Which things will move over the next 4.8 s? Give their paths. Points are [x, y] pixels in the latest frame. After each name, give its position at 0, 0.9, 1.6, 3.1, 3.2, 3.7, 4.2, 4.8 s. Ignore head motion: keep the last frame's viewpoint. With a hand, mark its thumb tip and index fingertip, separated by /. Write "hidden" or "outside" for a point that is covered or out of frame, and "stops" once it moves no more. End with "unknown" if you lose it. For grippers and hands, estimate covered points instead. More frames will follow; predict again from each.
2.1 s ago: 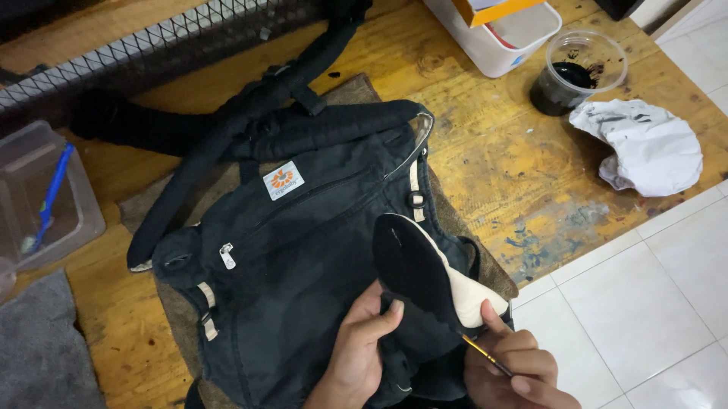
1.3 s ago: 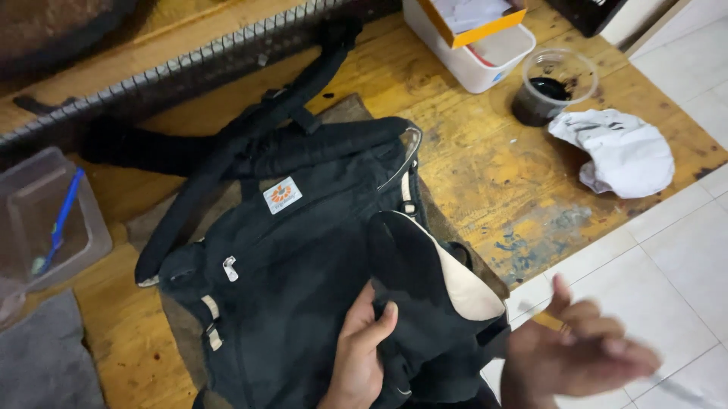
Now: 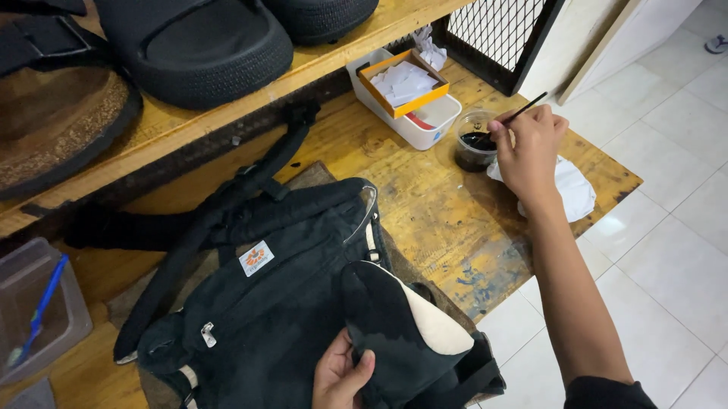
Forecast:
thin black paintbrush with gold ferrule: [514, 116] [520, 117] [454, 381] [454, 379] [454, 378] [447, 367] [596, 301] [516, 122]
left hand: [372, 350]/[371, 322] [372, 351]/[373, 326] [371, 352]/[374, 327] [375, 350]/[368, 348] [375, 350]/[369, 348] [375, 352]/[370, 345] [374, 349]/[372, 337] [375, 352]/[372, 333]
right hand: [492, 121]/[492, 133] [501, 116]/[503, 127] [466, 393]/[468, 396] [467, 376]/[467, 392] [470, 381]/[467, 390] [477, 387]/[461, 377] [571, 278]/[565, 287] [496, 121]/[494, 137]

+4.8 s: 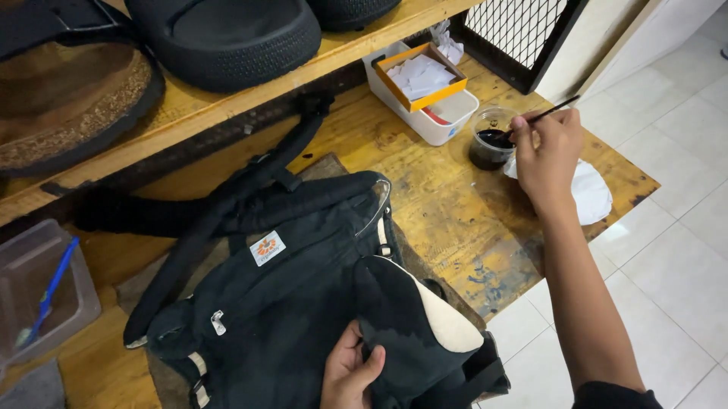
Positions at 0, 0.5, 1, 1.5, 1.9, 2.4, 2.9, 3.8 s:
thin black paintbrush with gold ferrule: [537, 118] [529, 119] [552, 121] [478, 372] [459, 371] stops
left hand: [384, 345]/[381, 326] [384, 346]/[381, 331] [385, 346]/[381, 331] [382, 344]/[379, 333] [383, 343]/[375, 338] stops
right hand: [516, 117]/[513, 134] [508, 119]/[507, 138] [533, 117]/[527, 131] [491, 392]/[502, 384] [478, 390]/[471, 383] [489, 388]/[471, 374] [493, 392]/[477, 378] [494, 394]/[473, 375]

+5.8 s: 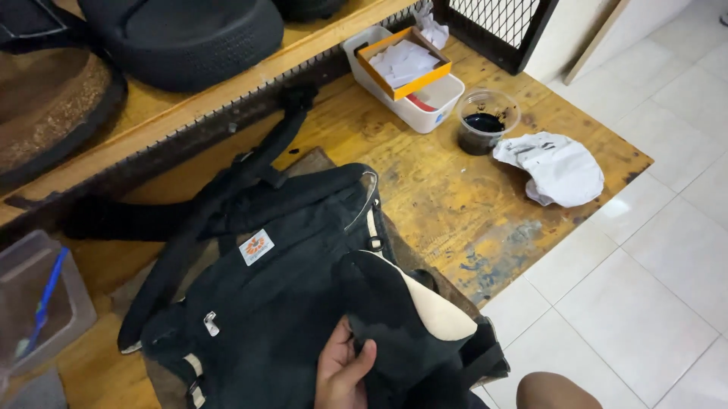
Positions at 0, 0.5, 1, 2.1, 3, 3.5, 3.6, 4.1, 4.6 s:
thin black paintbrush with gold ferrule: hidden hidden [595, 287] [510, 105] [618, 314] [473, 373] [470, 372] [459, 375] [452, 368]
left hand: [375, 342]/[372, 307] [379, 342]/[377, 309] [377, 336]/[376, 309] [378, 339]/[377, 321] [376, 337]/[377, 315] [374, 334]/[374, 309] [373, 334]/[373, 309] [377, 339]/[371, 333] [381, 337]/[369, 337]

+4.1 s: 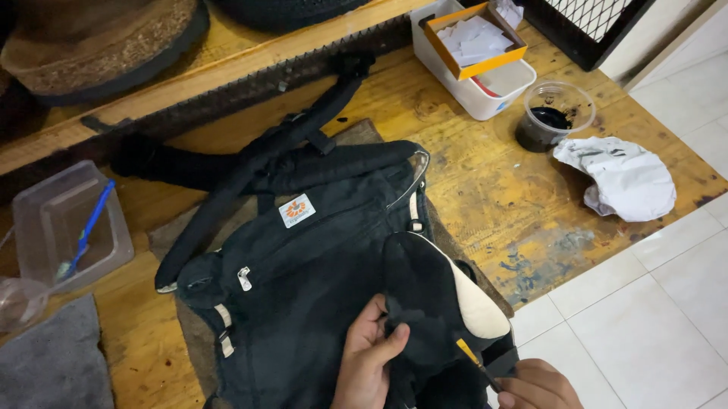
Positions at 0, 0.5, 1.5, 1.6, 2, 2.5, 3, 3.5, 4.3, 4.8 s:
thin black paintbrush with gold ferrule: [487, 374] [480, 366] [483, 365] [480, 362] [482, 368] [483, 361] [479, 360] [680, 290] [593, 106] [599, 104]
right hand: [489, 402]/[494, 394] [478, 392]/[485, 382] [481, 391]/[491, 379] [479, 384]/[485, 375] [480, 386]/[490, 383] [478, 383]/[488, 372] [478, 380]/[483, 372] [662, 255]/[632, 270] [576, 104]/[562, 119] [581, 101]/[568, 112]

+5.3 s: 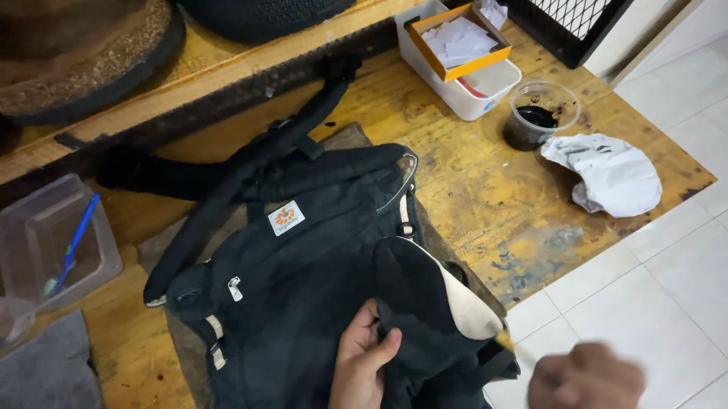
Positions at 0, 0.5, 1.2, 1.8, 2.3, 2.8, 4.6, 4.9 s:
thin black paintbrush with gold ferrule: [535, 366] [486, 382] [481, 374] [489, 377] [479, 375] [681, 293] [632, 118] [526, 364]
left hand: [402, 328]/[396, 314] [400, 326]/[398, 316] [401, 327]/[394, 321] [400, 328]/[394, 320] [401, 327]/[398, 314] [402, 330]/[397, 313] [399, 328]/[401, 299] [399, 329]/[394, 315]
right hand: [565, 332]/[563, 358] [495, 396]/[495, 396] [489, 392]/[490, 391] [492, 391]/[499, 392] [489, 394]/[492, 390] [667, 257]/[637, 273] [614, 104]/[587, 119] [554, 352]/[548, 372]

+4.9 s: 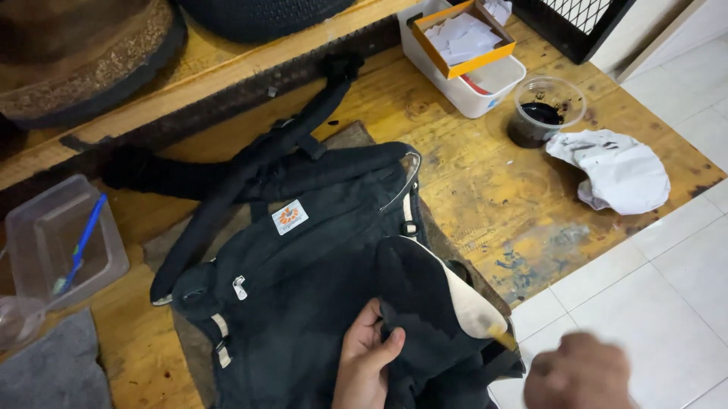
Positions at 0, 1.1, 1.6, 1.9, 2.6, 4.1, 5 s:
thin black paintbrush with gold ferrule: [532, 362] [479, 379] [479, 381] [477, 372] [481, 380] [485, 379] [494, 375]
right hand: [561, 350]/[554, 370] [482, 399]/[481, 392] [479, 404]/[481, 394] [483, 394]/[482, 386] [483, 402]/[483, 396] [482, 399]/[486, 392] [506, 381]/[502, 384]

